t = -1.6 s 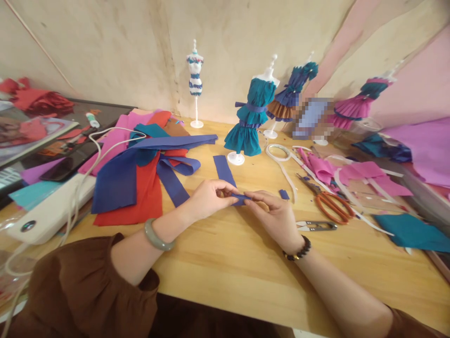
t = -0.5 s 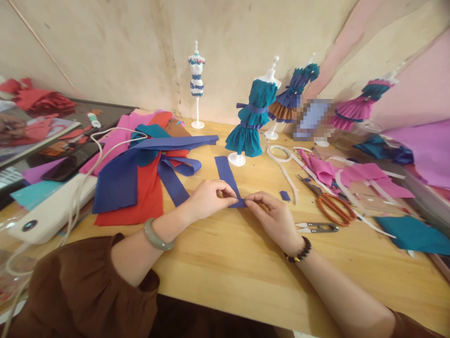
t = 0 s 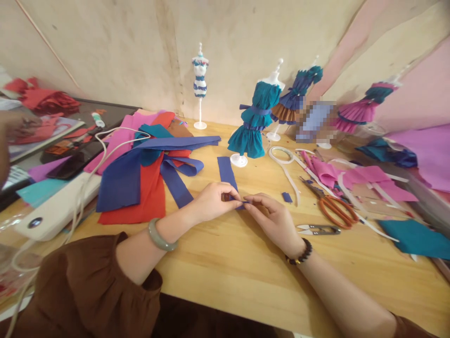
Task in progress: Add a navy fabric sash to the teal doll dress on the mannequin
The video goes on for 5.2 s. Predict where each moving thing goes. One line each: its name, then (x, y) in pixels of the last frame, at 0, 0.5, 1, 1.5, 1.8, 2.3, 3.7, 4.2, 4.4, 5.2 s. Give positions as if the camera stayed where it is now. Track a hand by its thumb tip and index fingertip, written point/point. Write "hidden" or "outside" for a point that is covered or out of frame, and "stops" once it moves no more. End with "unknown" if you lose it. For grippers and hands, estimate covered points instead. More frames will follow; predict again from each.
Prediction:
left hand: (241, 203)/(240, 205) (240, 202)/(239, 201) (238, 199)/(238, 197) (237, 200)/(238, 197) (237, 201)/(239, 197) (240, 201)/(240, 194) (241, 201)/(242, 205) (241, 202)/(245, 203) (241, 201)/(244, 204) (239, 200)/(245, 195)

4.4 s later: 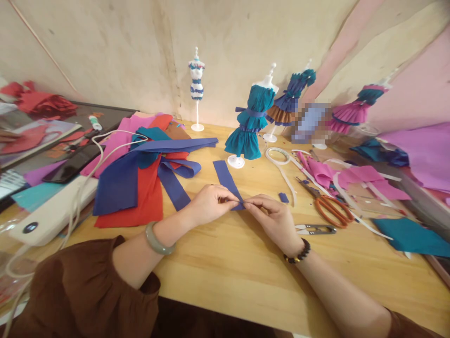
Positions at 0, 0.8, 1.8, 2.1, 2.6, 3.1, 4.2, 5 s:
left hand: (238, 203)/(241, 205) (236, 201)/(242, 196) (237, 201)/(240, 197) (236, 201)/(238, 199) (236, 201)/(236, 201) (240, 206)/(240, 197) (238, 202)/(238, 201) (235, 200)/(235, 198)

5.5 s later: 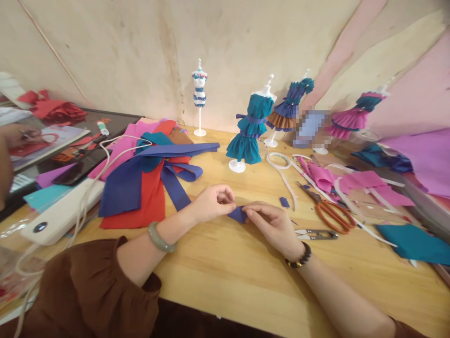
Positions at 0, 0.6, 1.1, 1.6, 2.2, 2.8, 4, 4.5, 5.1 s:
navy fabric strip: (239, 214) (243, 215) (244, 214) (244, 214) (244, 213) (252, 201) stops
left hand: (240, 208)/(231, 203) (240, 210)/(235, 208) (239, 209)/(236, 208) (236, 207)/(242, 209) (240, 210)/(242, 206) (240, 209)/(243, 203) (240, 210)/(240, 206) (239, 210)/(241, 210) (239, 207)/(240, 203)
right hand: (247, 211)/(242, 214) (247, 209)/(246, 208) (246, 209)/(244, 208) (247, 209)/(244, 209) (244, 210)/(242, 208) (246, 208)/(245, 209) (245, 209)/(243, 212) (244, 210)/(240, 210) (249, 208)/(245, 204)

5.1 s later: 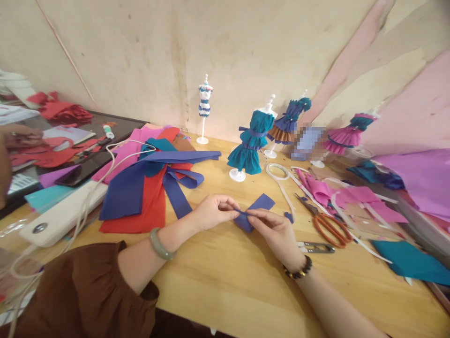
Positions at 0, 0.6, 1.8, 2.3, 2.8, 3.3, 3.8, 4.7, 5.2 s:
right hand: (249, 217)/(245, 213) (249, 218)/(245, 213) (251, 217)/(247, 215) (246, 220)/(243, 222) (246, 220)/(247, 212) (249, 219)/(247, 213) (248, 218)/(246, 213) stops

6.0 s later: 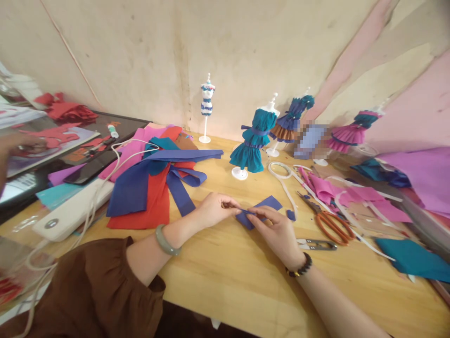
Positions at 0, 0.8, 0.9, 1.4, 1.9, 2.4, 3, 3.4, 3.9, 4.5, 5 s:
left hand: (241, 211)/(242, 211) (241, 214)/(242, 215) (241, 214)/(242, 215) (243, 216)/(244, 214) (242, 213)/(242, 211) (242, 212)/(243, 210) (243, 214)/(242, 211) (242, 216)/(247, 201) (244, 215)/(247, 215) (243, 212)/(244, 215) (241, 210)/(244, 203)

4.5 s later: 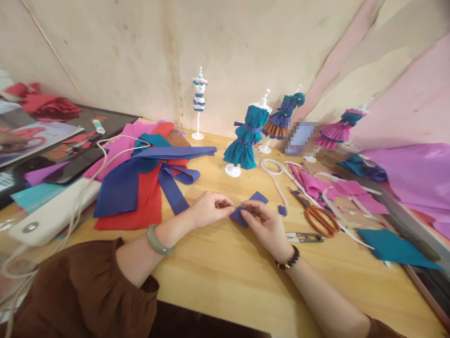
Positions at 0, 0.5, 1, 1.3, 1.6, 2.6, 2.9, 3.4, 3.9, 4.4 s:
left hand: (236, 211)/(237, 213) (234, 209)/(238, 202) (232, 210)/(239, 209) (236, 212)/(238, 208) (235, 211)/(237, 208) (237, 216)/(238, 216) (236, 216)/(239, 216) (235, 214)/(238, 212) (233, 211)/(239, 208) (232, 211)/(238, 209)
right hand: (243, 213)/(241, 207) (245, 213)/(240, 210) (242, 214)/(239, 211) (241, 213)/(238, 210) (241, 213)/(238, 210) (240, 215)/(239, 217) (239, 216)/(235, 213) (240, 215)/(238, 213) stops

